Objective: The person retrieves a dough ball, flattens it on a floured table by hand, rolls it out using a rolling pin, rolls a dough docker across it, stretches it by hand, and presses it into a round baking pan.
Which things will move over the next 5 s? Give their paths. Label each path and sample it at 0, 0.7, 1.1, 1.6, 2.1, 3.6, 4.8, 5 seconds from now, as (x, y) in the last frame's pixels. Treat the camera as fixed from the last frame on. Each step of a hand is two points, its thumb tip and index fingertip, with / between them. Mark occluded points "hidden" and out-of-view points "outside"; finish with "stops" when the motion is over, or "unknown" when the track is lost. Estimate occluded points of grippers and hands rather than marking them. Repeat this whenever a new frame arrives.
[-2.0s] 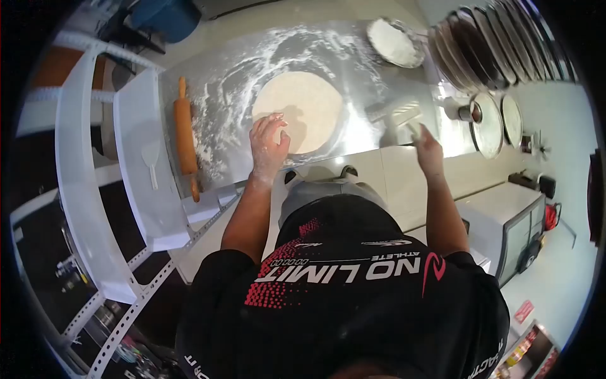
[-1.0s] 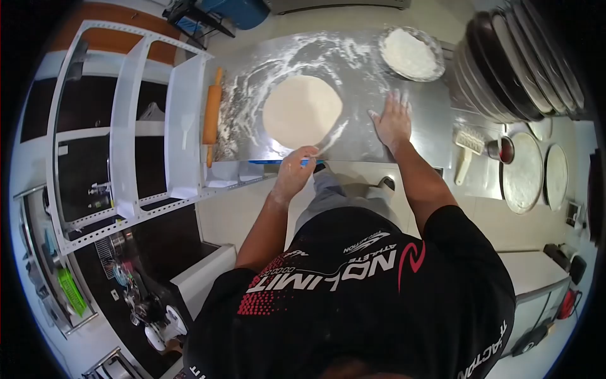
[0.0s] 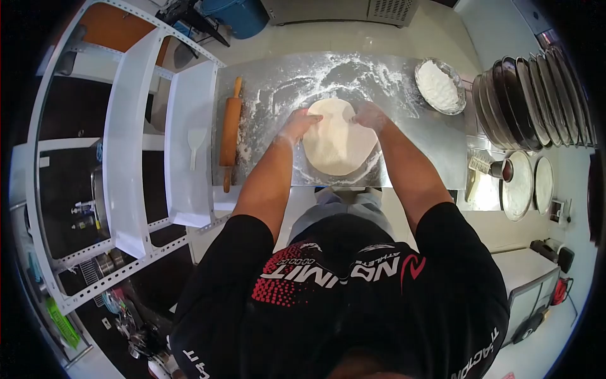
round flat pizza dough: (338, 136) (306, 100) (385, 106) (380, 131) (305, 120) (313, 116) (225, 148) (230, 148)
left hand: (320, 118)/(319, 118) (294, 88)/(313, 78) (323, 89)/(337, 87) (354, 112)/(359, 102) (340, 115)/(361, 106) (289, 128)/(293, 110) (229, 154)/(238, 142) (231, 155)/(242, 144)
right hand: (364, 109)/(365, 103) (361, 116)/(359, 93) (384, 96)/(374, 83) (361, 95)/(350, 83) (366, 119)/(364, 112) (302, 128)/(285, 110) (398, 130)/(415, 120) (334, 126)/(353, 110)

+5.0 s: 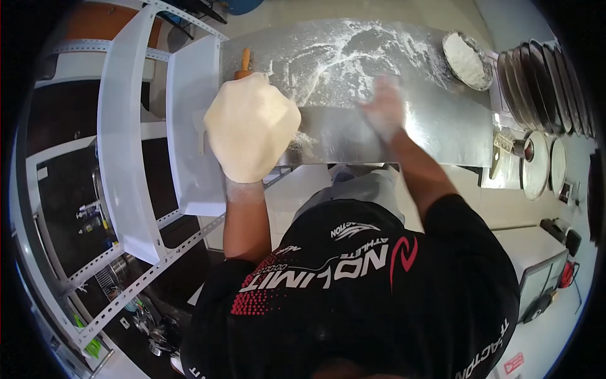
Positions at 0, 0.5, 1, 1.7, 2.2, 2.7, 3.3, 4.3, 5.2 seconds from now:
round flat pizza dough: (251, 126) (243, 129) (229, 132) (243, 105) (307, 76) (416, 122) (446, 113) (407, 115) (403, 116)
left hand: (251, 135)/(264, 121) (251, 149)/(265, 136) (246, 151)/(265, 136) (271, 117)/(293, 103) (288, 84)/(305, 76) (409, 85)/(417, 91) (465, 110)/(467, 90) (402, 130)/(405, 116) (369, 76)/(359, 50)
right hand: (361, 98)/(380, 80) (418, 90)/(437, 79) (360, 68)/(360, 66) (319, 99)/(315, 86) (313, 91)/(308, 81) (397, 117)/(390, 100) (465, 128)/(461, 116) (460, 113)/(477, 108) (460, 107)/(440, 83)

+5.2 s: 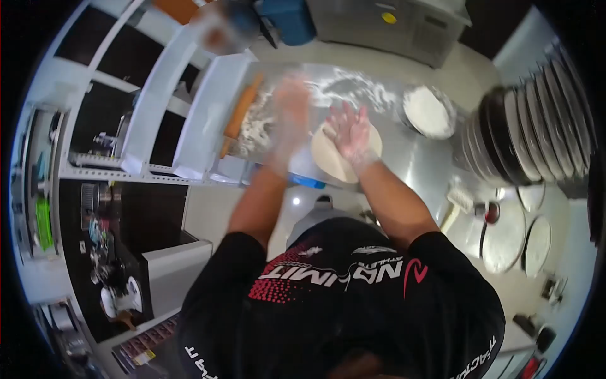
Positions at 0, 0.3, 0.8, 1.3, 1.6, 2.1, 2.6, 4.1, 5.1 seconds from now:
round flat pizza dough: (345, 152) (345, 152) (345, 152) (345, 152) (345, 152) (345, 152) (345, 152) (345, 146) (298, 148)
dark round baking pan: (497, 135) (497, 135) (497, 135) (497, 135) (503, 146) (410, 97) (388, 173) (418, 176) (418, 176)
left hand: (287, 94)/(288, 79) (252, 129)/(242, 115) (289, 114)/(288, 98) (455, 134)/(454, 127) (488, 129)/(485, 131) (361, 112)/(362, 108) (338, 172)/(340, 166) (338, 131)/(334, 129) (302, 121)/(314, 115)
right hand: (368, 128)/(347, 105) (312, 110)/(287, 109) (360, 120)/(334, 109) (483, 207)/(469, 173) (451, 217)/(442, 203) (380, 170)/(387, 150) (434, 182)/(447, 168) (356, 171)/(355, 168) (288, 144)/(293, 128)

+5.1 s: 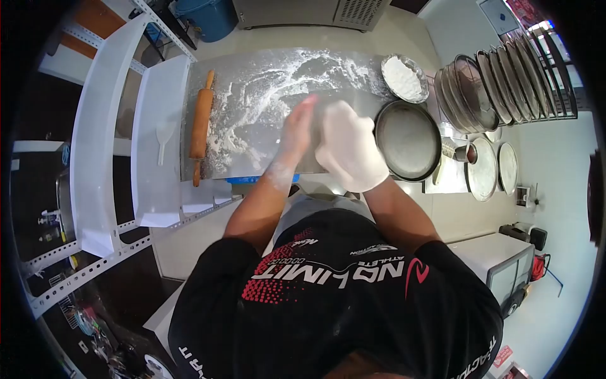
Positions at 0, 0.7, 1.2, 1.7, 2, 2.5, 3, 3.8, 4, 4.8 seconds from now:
round flat pizza dough: (350, 147) (328, 138) (421, 182) (435, 189) (415, 192) (465, 180) (437, 174) (449, 138) (451, 146) (418, 193)
left hand: (318, 113)/(325, 104) (333, 144)/(338, 117) (421, 186)/(426, 167) (422, 178)/(424, 170) (415, 178)/(427, 170) (463, 196)/(465, 180) (436, 161)/(439, 153) (432, 140)/(444, 125) (432, 148)/(445, 134) (400, 203)/(411, 189)
right hand: (324, 144)/(319, 124) (339, 145)/(337, 125) (422, 172)/(413, 161) (435, 183)/(428, 180) (434, 201)/(431, 188) (463, 178)/(456, 162) (427, 172)/(429, 154) (446, 158)/(460, 141) (450, 163)/(462, 148) (419, 215)/(422, 202)

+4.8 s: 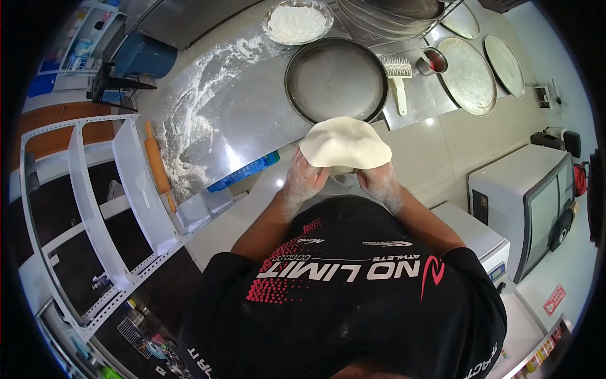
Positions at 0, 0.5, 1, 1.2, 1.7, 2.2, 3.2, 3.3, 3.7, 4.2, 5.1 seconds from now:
round flat pizza dough: (345, 144) (336, 82) (334, 108) (324, 115) (318, 96) (321, 100) (307, 104) (306, 104) (304, 99) (310, 99) (316, 100)
dark round baking pan: (336, 82) (336, 80) (335, 105) (326, 112) (324, 109) stops
left hand: (327, 164)/(329, 144) (293, 86)/(292, 81) (290, 129)/(285, 136) (277, 124)/(275, 133) (274, 103)/(278, 96) (262, 121)/(251, 116) (299, 90)/(299, 91) (296, 91)/(296, 92) (297, 92)/(294, 82) (321, 109)/(314, 89) (328, 104)/(320, 83)
right hand: (360, 168)/(351, 153) (381, 92)/(376, 84) (386, 113)/(387, 108) (379, 113)/(379, 109) (268, 84)/(260, 81) (324, 81)/(321, 75) (313, 88)/(312, 85) (315, 88)/(316, 87) (316, 79)/(320, 77) (310, 77)/(314, 79) (327, 75)/(333, 76)

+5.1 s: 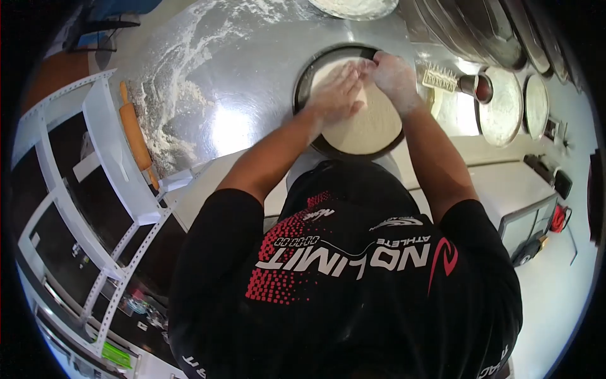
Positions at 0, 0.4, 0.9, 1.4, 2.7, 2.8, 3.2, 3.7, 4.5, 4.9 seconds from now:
round flat pizza dough: (355, 107) (367, 104) (375, 102) (379, 104) (386, 104) (391, 105) stops
dark round baking pan: (351, 101) (362, 100) (365, 100) (363, 102) (368, 102) stops
left hand: (358, 100)/(355, 72) (368, 101)/(367, 72) (375, 100)/(375, 69) (370, 102)/(371, 73) (376, 101)/(374, 72) unknown
right hand: (369, 68)/(374, 69) (383, 65)/(387, 66) (392, 71)/(396, 74) (390, 73)/(391, 72) (394, 69)/(397, 70) (397, 72)/(401, 73) (400, 75)/(403, 76) (406, 85)/(409, 88) (411, 93)/(414, 98) (401, 80)/(406, 85)

